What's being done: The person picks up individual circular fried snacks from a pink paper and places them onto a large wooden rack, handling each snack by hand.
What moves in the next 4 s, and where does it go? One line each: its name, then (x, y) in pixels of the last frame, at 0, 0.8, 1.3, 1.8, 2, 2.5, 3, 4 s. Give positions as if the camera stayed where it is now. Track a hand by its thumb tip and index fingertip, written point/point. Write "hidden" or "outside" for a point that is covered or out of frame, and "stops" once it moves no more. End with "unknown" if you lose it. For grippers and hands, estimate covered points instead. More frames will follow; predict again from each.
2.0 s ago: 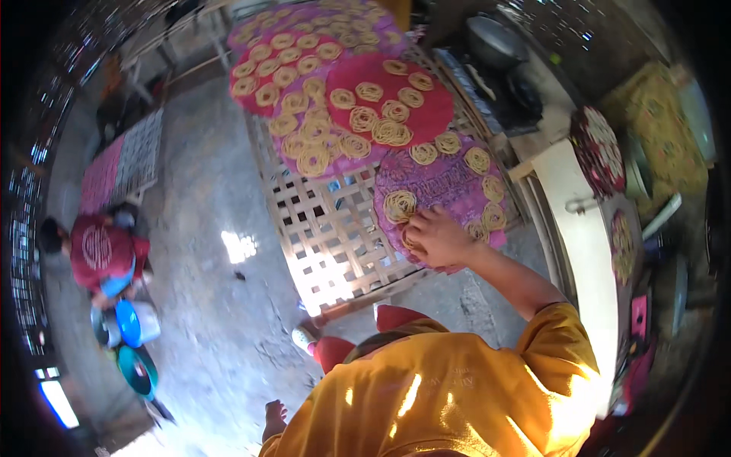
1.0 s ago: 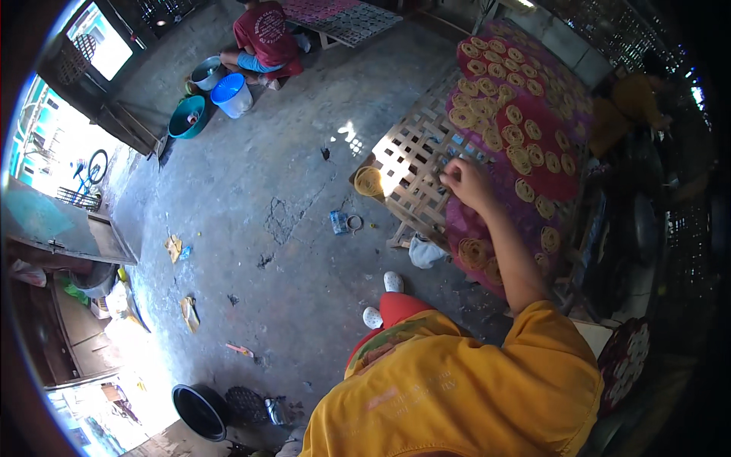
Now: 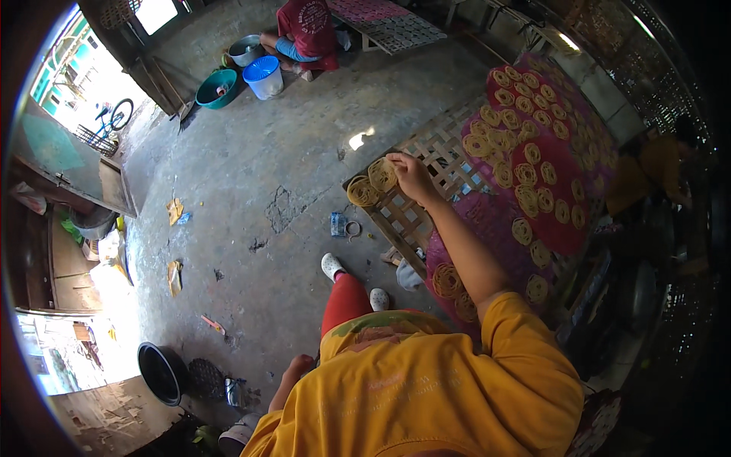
pink printed paper sheet: (485, 257) (485, 257) (469, 256) (456, 235) (456, 232) (444, 218) (436, 202) (435, 202)
yellow coiled snack: (447, 280) (443, 267) (404, 156) stops
yellow coiled snack: (466, 306) (466, 306) (466, 306) (429, 271) (430, 268) (454, 219) (457, 169) (461, 168)
yellow coiled snack: (489, 321) (489, 321) (489, 321) (489, 321) (489, 321) (464, 257) (427, 261) (424, 196)
left hand: (312, 357)/(313, 360) (420, 315)/(431, 304) (426, 297)/(432, 290) (411, 274)/(398, 258) (420, 290)/(406, 272) (412, 274)/(398, 250) (423, 274)/(418, 263) (407, 193)/(400, 178)
right hand: (395, 165)/(389, 158) (449, 269)/(449, 263) (414, 146)/(405, 145) (436, 283)/(441, 270) (433, 284)/(438, 272) (468, 214)/(461, 210) (471, 156)/(464, 153) (473, 160)/(466, 158)

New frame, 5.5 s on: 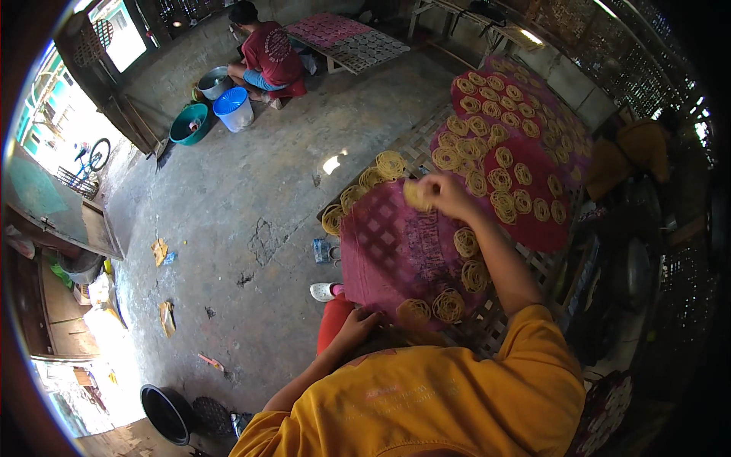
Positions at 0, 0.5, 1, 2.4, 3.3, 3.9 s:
pink printed paper sheet: (405, 251) (404, 250) (412, 251) (305, 245) (274, 253) (300, 263)
yellow coiled snack: (419, 194) (407, 151) stops
yellow coiled snack: (466, 242) (466, 242) (477, 255) (360, 231) stops
yellow coiled snack: (474, 275) (474, 275) (474, 275) hidden (378, 219) hidden
yellow coiled snack: (449, 305) (449, 305) (449, 305) hidden hidden (366, 228)
yellow coiled snack: (413, 313) (413, 313) (413, 313) (286, 285) (259, 301) (264, 311)
left hand: (379, 315)/(386, 317) (395, 314)/(394, 309) (397, 311)/(401, 313) (242, 293)/(263, 265) (218, 309)/(241, 282) (222, 318)/(240, 289)
right hand: (420, 196)/(420, 192) (437, 193)/(426, 186) (472, 255)/(478, 250) (340, 268)/(331, 267) (346, 243)/(338, 236) (374, 227)/(364, 227)

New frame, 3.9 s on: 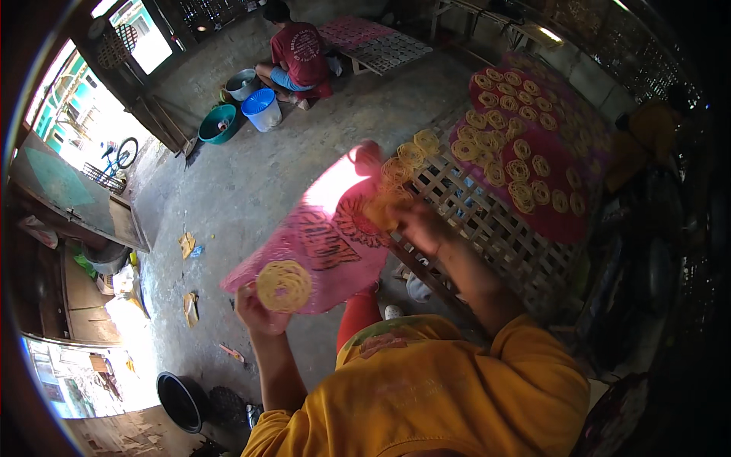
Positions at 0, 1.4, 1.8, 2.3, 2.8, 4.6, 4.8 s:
pink printed paper sheet: (320, 240) (337, 269) (327, 264) (287, 348) (295, 353) (311, 338) (312, 341)
yellow coiled snack: (383, 210) (415, 188) stops
yellow coiled snack: (283, 286) (373, 254) (433, 167) (428, 171) stops
yellow coiled snack: (464, 150) (464, 150) (464, 150) (464, 151) (444, 150) (441, 158) (441, 158)
yellow coiled snack: hidden hidden hidden hidden hidden (423, 211) (397, 236)
left hand: (243, 289)/(262, 262) (336, 269)/(343, 273) (300, 271)/(302, 266) (288, 367)/(289, 369) (279, 337)/(280, 338) (295, 342)/(294, 340) (296, 340)/(296, 340)
right hand: (391, 210)/(382, 210) (375, 245)/(365, 236) (444, 162)/(440, 151) (480, 156)/(475, 148) (457, 146)/(452, 145) (435, 197)/(434, 186) (410, 226)/(406, 211)

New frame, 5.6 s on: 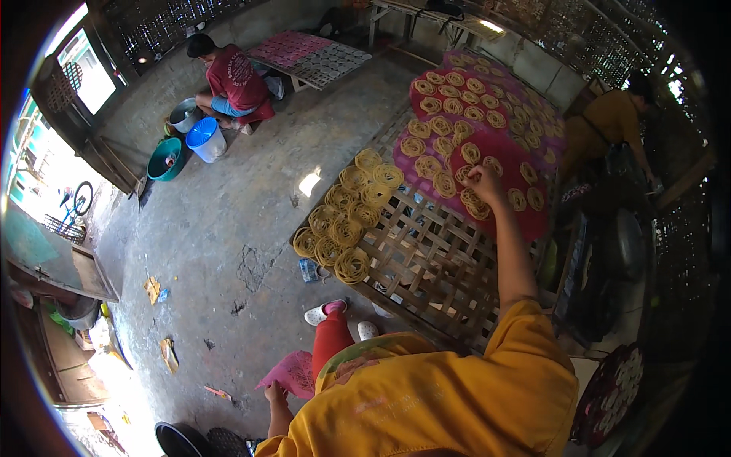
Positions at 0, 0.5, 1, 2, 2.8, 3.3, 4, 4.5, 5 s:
pink printed paper sheet: (291, 374) (284, 363) (280, 315) (306, 338) (562, 436) hidden hidden hidden hidden
yellow coiled snack: (467, 176) (449, 182) (369, 243) (368, 247) hidden hidden hidden hidden hidden
left hand: (274, 378)/(273, 377) (260, 355)/(262, 359) (264, 331)/(263, 327) (288, 342)/(287, 341) (487, 434)/(493, 418) (513, 445)/(522, 436) outside outside outside
right hand: (469, 174)/(473, 174) (454, 173)/(454, 171) (396, 225)/(391, 212) (387, 249)/(383, 223) outside/(563, 452) unknown

